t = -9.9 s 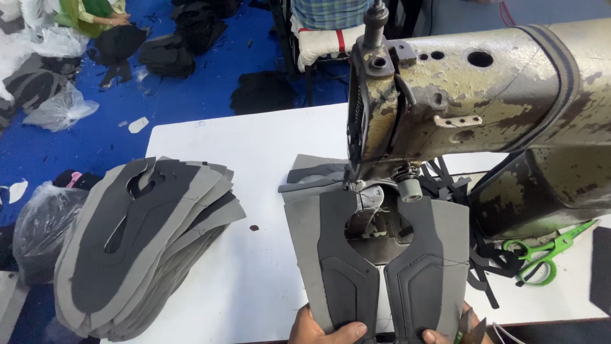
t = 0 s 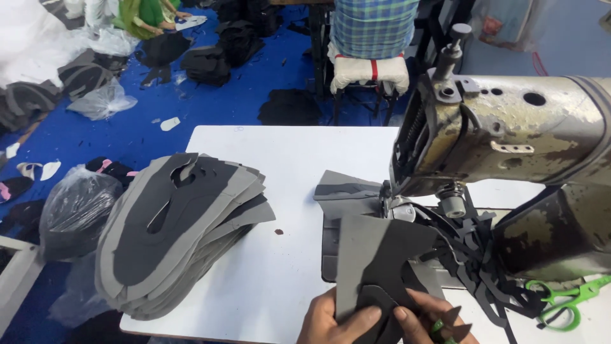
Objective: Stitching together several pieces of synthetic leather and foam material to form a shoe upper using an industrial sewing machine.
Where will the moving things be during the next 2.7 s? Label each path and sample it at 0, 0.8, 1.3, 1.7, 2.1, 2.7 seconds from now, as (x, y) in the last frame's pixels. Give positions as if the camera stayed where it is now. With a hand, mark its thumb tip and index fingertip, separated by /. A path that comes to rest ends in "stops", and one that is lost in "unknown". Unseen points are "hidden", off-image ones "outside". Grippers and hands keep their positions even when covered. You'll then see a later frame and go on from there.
black and grey shoe upper: (384, 282) (413, 271) (376, 232) (372, 238) (352, 236) (355, 240)
green-handled thread snips: (447, 330) hidden hidden (395, 271) (395, 259) (418, 249)
left hand: (373, 314)/(378, 295) (392, 281)/(390, 276) (371, 225)/(376, 219) (364, 217)/(363, 215) (366, 213)/(370, 211) (365, 227)/(377, 199)

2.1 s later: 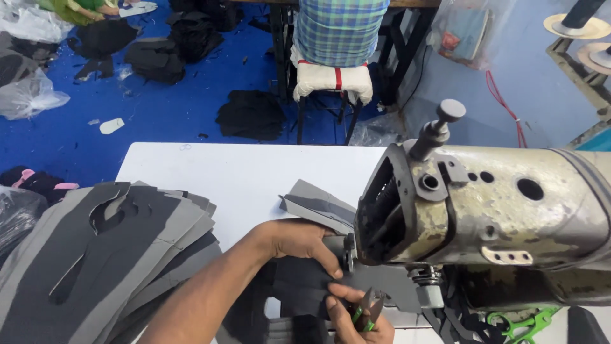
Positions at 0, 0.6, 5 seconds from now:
black and grey shoe upper: (320, 291) (322, 300) (330, 259)
black and grey shoe upper: (320, 205) (320, 205) (237, 209)
green-handled thread snips: (367, 313) (392, 304) hidden
left hand: (336, 274)/(340, 267) (334, 300)/(349, 254) (270, 257)/(253, 221)
right hand: (336, 304)/(338, 291) (357, 300)/(379, 271) (303, 287)/(302, 291)

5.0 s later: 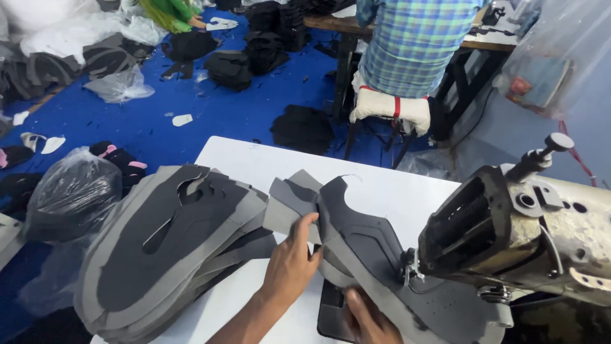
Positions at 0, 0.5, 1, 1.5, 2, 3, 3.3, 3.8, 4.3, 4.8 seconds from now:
black and grey shoe upper: (387, 268) (387, 268) (387, 268) (390, 287) (378, 294) (373, 298) (390, 278) (388, 290) (401, 270) (409, 262)
black and grey shoe upper: (294, 203) (281, 211) (293, 145) hidden hidden hidden hidden hidden hidden hidden
green-handled thread snips: hidden (329, 281) (368, 295) (405, 309) (441, 322) hidden hidden outside (481, 337) (470, 331)
left hand: (323, 251)/(313, 215) (313, 257)/(303, 221) (281, 227)/(276, 183) (392, 256)/(387, 242) (382, 270)/(377, 257) (380, 280)/(380, 268) (399, 319)/(384, 278) outside/(369, 308) (386, 318)/(381, 280) (393, 284)/(388, 247)
right hand: (348, 288)/(343, 292) (327, 256)/(318, 283) (329, 304)/(326, 296) (415, 334)/(423, 313) (412, 305)/(425, 286) (414, 324)/(431, 310) (432, 336)/(435, 313) outside/(448, 317) (444, 318)/(454, 296) (442, 301)/(447, 291)

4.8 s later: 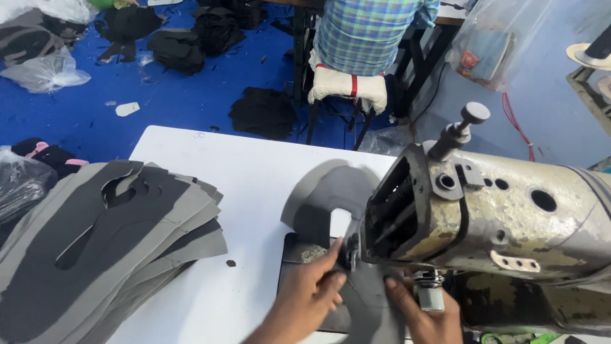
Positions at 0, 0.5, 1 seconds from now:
green-handled thread snips: (419, 312) (407, 308) (407, 285)
left hand: (341, 275)/(338, 238) (340, 295)/(326, 249) (338, 279)/(328, 235)
right hand: (393, 286)/(399, 275) (379, 300)/(381, 279) (378, 273)/(378, 265)

